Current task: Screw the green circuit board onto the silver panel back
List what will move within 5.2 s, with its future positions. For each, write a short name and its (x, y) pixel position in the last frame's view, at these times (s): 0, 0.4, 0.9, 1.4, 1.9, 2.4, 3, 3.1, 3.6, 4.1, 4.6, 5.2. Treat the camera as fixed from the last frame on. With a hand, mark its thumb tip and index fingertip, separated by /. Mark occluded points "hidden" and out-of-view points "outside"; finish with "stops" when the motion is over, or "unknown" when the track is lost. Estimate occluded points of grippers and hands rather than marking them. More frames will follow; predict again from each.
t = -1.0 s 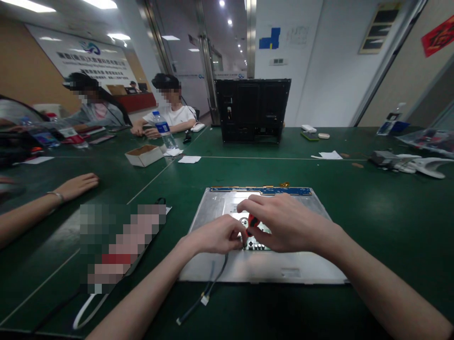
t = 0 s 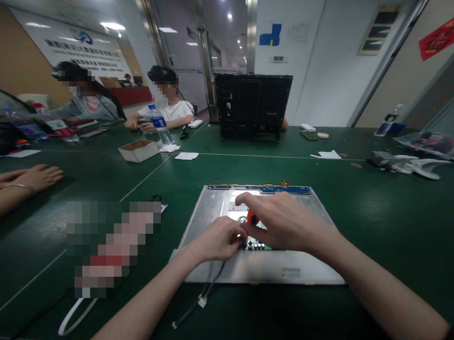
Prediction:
right hand: (246, 225)/(239, 209) (246, 228)/(245, 216) (249, 230)/(245, 217) (251, 230)/(248, 220) (251, 227)/(246, 216) (254, 227)/(245, 215) (249, 232)/(247, 222) (248, 229)/(247, 222) (251, 232)/(246, 221) (249, 233)/(246, 221) (247, 228)/(246, 218) (248, 233)/(243, 217)

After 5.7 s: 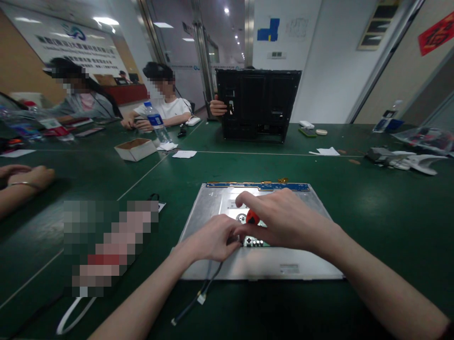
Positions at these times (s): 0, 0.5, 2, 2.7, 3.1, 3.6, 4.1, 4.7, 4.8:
orange and black screwdriver: (250, 219) (251, 221) (249, 221) (249, 221) (249, 219) (248, 219) (248, 219) (260, 210) (280, 199)
left hand: (239, 243)/(237, 248) (239, 243)/(239, 247) (239, 243)/(237, 247) (240, 244)/(241, 247) (241, 244)/(243, 247) (242, 244)/(243, 246) (241, 244)/(242, 247) (237, 235)/(238, 236) (234, 231)/(238, 230)
right hand: (244, 229)/(242, 212) (245, 229)/(240, 212) (246, 232)/(241, 216) (246, 229)/(242, 216) (246, 226)/(242, 214) (242, 226)/(240, 213) (244, 226)/(242, 216) (252, 216)/(248, 200) (265, 199)/(264, 184)

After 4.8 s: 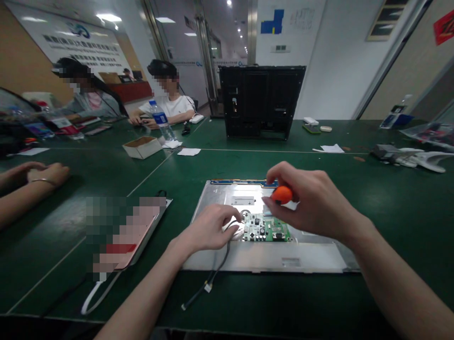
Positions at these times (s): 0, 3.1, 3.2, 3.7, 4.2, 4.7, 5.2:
orange and black screwdriver: (280, 196) (373, 281) (348, 254) (306, 205) (311, 208) (318, 203) (313, 203)
right hand: (266, 196)/(265, 182) (389, 233)/(338, 218) (361, 212)/(324, 218) (314, 180)/(301, 192) (318, 182)/(304, 194) (329, 178)/(314, 188) (323, 181)/(310, 190)

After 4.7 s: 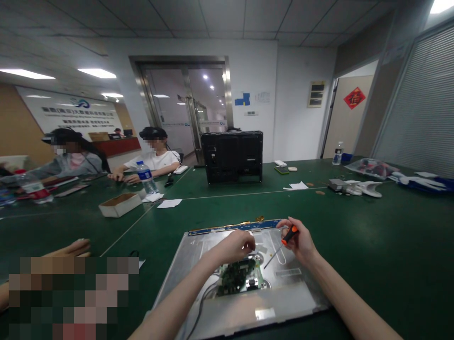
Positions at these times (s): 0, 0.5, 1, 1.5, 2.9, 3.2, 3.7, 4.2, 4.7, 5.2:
orange and black screwdriver: (284, 242) (282, 242) (279, 244) (279, 239) (264, 224) (267, 230) (265, 232) (262, 233) (261, 233) (259, 235)
left hand: (248, 249)/(253, 254) (253, 256)/(258, 261) (254, 257)/(258, 262) (255, 257)/(256, 261) (257, 259)/(260, 260) stops
right hand: (288, 217)/(280, 228) (285, 220)/(279, 230) (283, 222)/(278, 232) (285, 218)/(281, 233) (263, 226)/(263, 215) (267, 227)/(273, 209) (266, 231)/(268, 212) (263, 234)/(264, 214) (261, 235)/(262, 215) (260, 239)/(260, 216)

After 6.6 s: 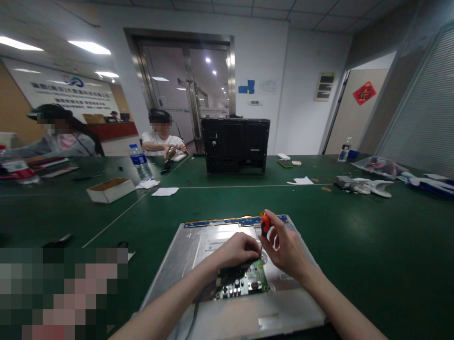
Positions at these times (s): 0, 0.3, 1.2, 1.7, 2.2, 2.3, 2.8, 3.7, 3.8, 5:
right hand: (264, 237)/(266, 212) (266, 236)/(266, 211) (264, 236)/(267, 211) (266, 235)/(267, 210) (266, 236)/(265, 209) (266, 235)/(266, 210) (266, 237)/(266, 211) (267, 236)/(269, 208) (267, 236)/(269, 209) (266, 230)/(261, 223)

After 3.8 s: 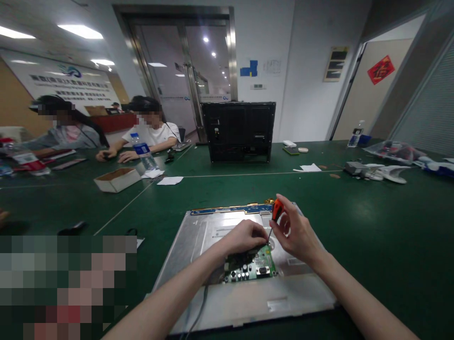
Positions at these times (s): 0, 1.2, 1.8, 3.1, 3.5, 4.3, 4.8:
right hand: (274, 223)/(276, 195) (273, 216)/(268, 210) (274, 218)/(271, 212) (281, 223)/(272, 217) (279, 222)/(272, 215) stops

